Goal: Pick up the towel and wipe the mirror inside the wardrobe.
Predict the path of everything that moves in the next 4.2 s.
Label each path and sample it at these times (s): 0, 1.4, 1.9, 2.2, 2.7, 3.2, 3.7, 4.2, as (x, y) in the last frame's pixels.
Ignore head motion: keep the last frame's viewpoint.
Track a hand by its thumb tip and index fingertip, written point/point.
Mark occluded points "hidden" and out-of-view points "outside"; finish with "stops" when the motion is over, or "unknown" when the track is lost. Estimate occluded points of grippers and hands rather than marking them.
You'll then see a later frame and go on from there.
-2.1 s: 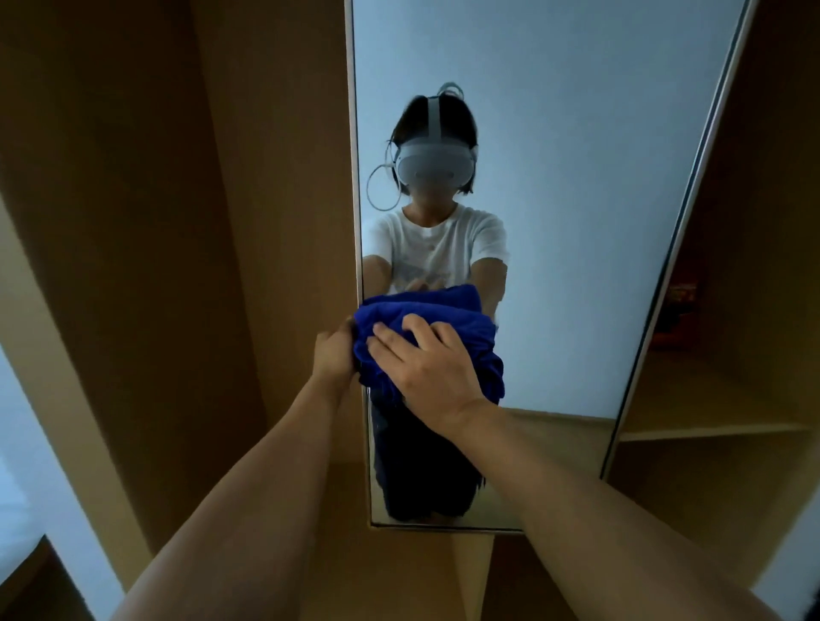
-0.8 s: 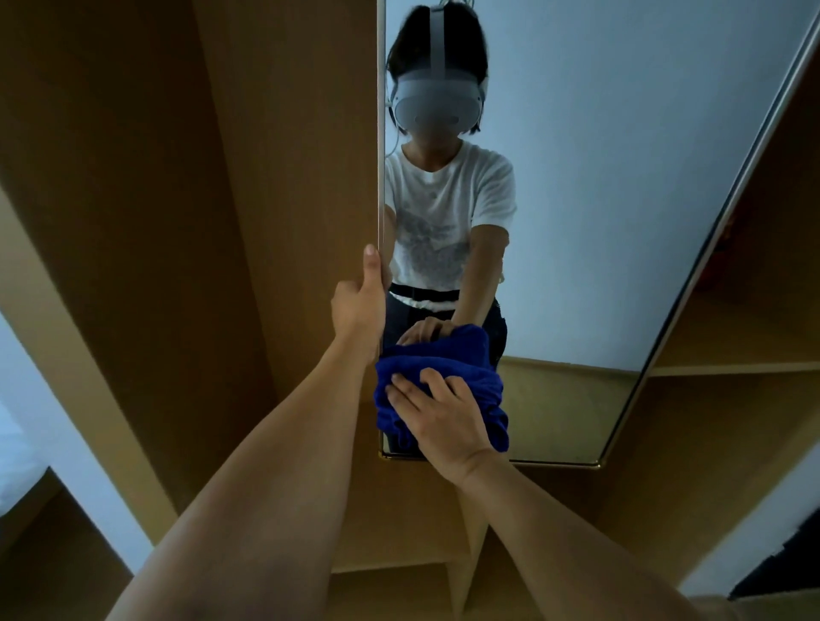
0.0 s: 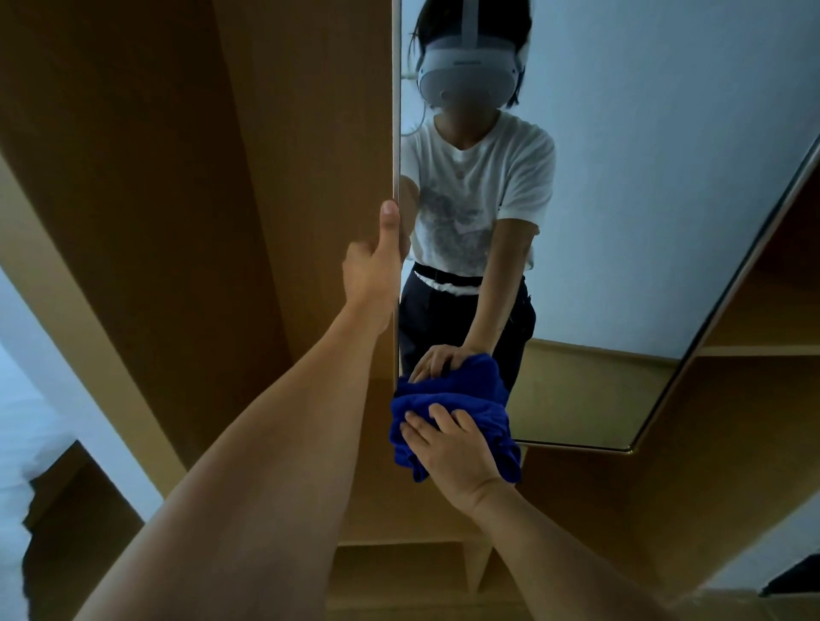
blue towel: (452, 433) (491, 429) (497, 408) (503, 364) (505, 350) (513, 299) (530, 197) (544, 135)
left hand: (391, 196)/(401, 252) (382, 204)/(398, 244) (380, 203)/(391, 245) (380, 203)/(398, 246) (380, 200)/(388, 247) (363, 107)/(377, 173) (377, 103)/(389, 138) (374, 1)/(393, 39)
right hand: (431, 471)/(411, 428) (469, 454)/(444, 422) (476, 435)/(450, 405) (481, 376)/(455, 353) (479, 369)/(451, 342) (483, 312)/(454, 284) (495, 203)/(463, 175) (504, 155)/(470, 112)

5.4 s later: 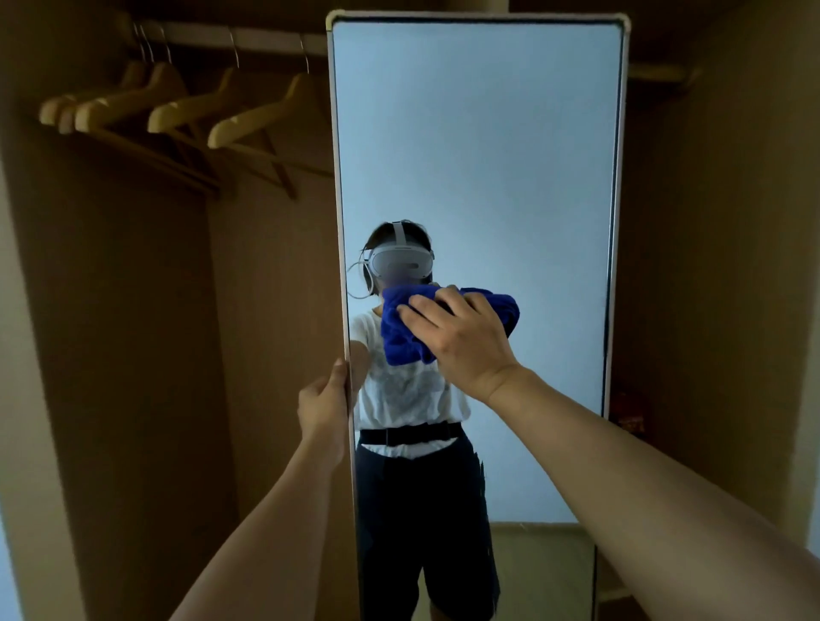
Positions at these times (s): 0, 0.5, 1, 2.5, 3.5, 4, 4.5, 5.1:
blue towel: (438, 323) (437, 258) (435, 226) (426, 74) (503, 70) (568, 77) (596, 77) (599, 128)
left hand: (341, 358)/(355, 377) (333, 334)/(351, 351) (331, 308)/(355, 322) (329, 307)/(349, 322) (329, 308)/(356, 333) (330, 310)/(354, 335) (329, 308)/(355, 328) (331, 309)/(357, 337)
right hand: (440, 321)/(410, 307) (432, 260)/(406, 241) (429, 255)/(405, 215) (418, 51)/(403, 3) (502, 40)/(499, 3) (573, 47)/(580, 10) (594, 53)/(617, 10) (601, 96)/(620, 70)

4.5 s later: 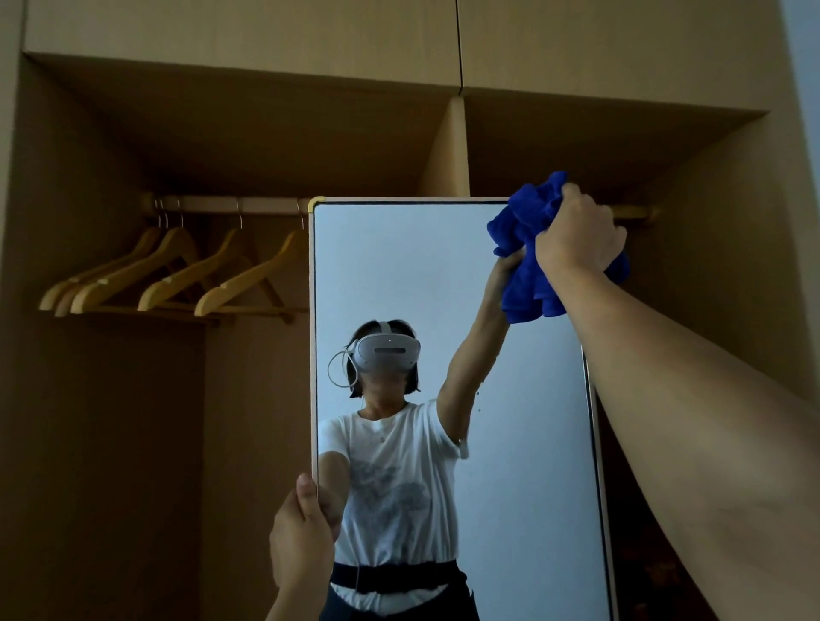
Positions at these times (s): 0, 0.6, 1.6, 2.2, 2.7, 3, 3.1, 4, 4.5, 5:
blue towel: (553, 243) (562, 287) (500, 333) (463, 340) (469, 357) (544, 363) (561, 369) (497, 428) (479, 494) (485, 549)
left hand: (299, 472)/(324, 496) (300, 473)/(326, 505) (298, 474)/(326, 505) (297, 476)/(321, 498) (298, 473)/(319, 494) (295, 477)/(313, 491) (294, 478)/(312, 492) (300, 503)/(323, 512) (303, 516)/(325, 520) (299, 517)/(314, 512)
right hand: (549, 226)/(563, 194) (559, 262)/(574, 240) (487, 325)/(495, 293) (450, 343)/(444, 302) (452, 385)/(445, 339) (534, 366)/(531, 328) (553, 369)/(555, 331) (475, 446)/(473, 399) (457, 506)/(443, 467) (465, 554)/(443, 528)

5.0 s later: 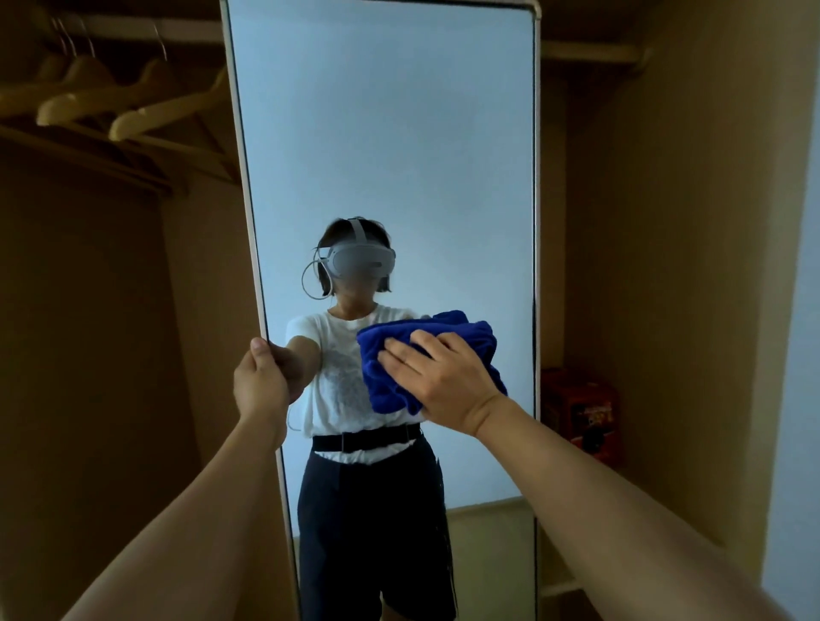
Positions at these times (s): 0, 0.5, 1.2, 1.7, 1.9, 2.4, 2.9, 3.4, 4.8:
blue towel: (425, 364) (498, 259) (506, 333) (455, 386) (444, 405) (433, 462) (474, 393) (512, 435) (445, 565)
left hand: (250, 338)/(270, 342) (252, 341)/(276, 348) (255, 342)/(283, 348) (260, 382)/(276, 385) (263, 411)/(280, 410) (265, 420)/(281, 423) (266, 419)/(299, 424) (265, 423)/(287, 422) (274, 485)/(297, 479)
right hand: (407, 367)/(388, 348) (488, 260)/(485, 220) (495, 347)/(509, 304) (438, 407)/(442, 359) (430, 424)/(420, 382) (422, 472)/(396, 451) (474, 413)/(473, 363) (503, 453)/(524, 405) (427, 579)/(404, 560)

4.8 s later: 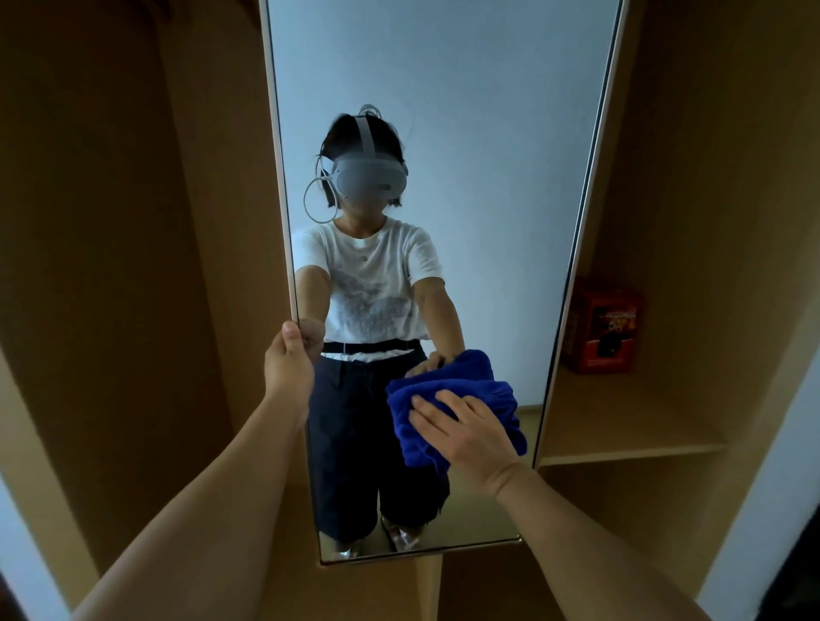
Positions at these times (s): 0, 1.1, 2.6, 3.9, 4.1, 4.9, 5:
blue towel: (454, 417) (460, 424) (464, 440) (461, 565) (469, 565) (506, 467) (515, 452)
left hand: (286, 321)/(310, 324) (285, 340)/(303, 345) (291, 352)/(321, 365) (293, 379)/(319, 382) (292, 378)/(319, 385) (291, 383)/(303, 378) (290, 382)/(301, 378)
right hand: (435, 427)/(412, 410) (449, 430)/(428, 410) (450, 459)/(447, 421) (455, 616)/(429, 579) (468, 616)/(439, 579) (495, 477)/(479, 454) (501, 458)/(489, 436)

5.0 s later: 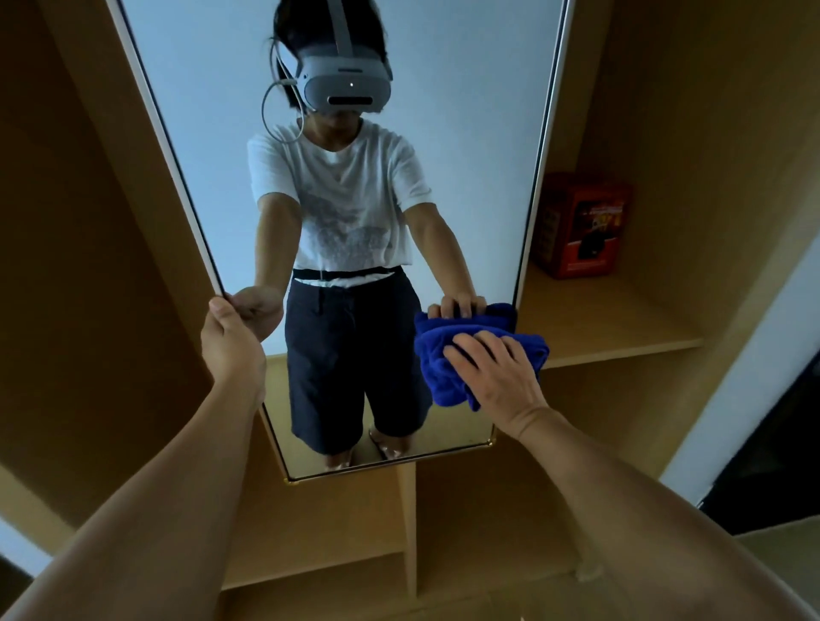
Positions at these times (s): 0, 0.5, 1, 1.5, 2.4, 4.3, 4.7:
blue towel: (480, 361) (486, 386) (516, 463) (463, 477) (485, 470) (295, 487) (306, 446)
right hand: (466, 368)/(452, 346) (478, 418)/(467, 373) (494, 468)/(476, 438) (437, 479)/(426, 458) (460, 473)/(447, 450) (304, 476)/(319, 467) unknown

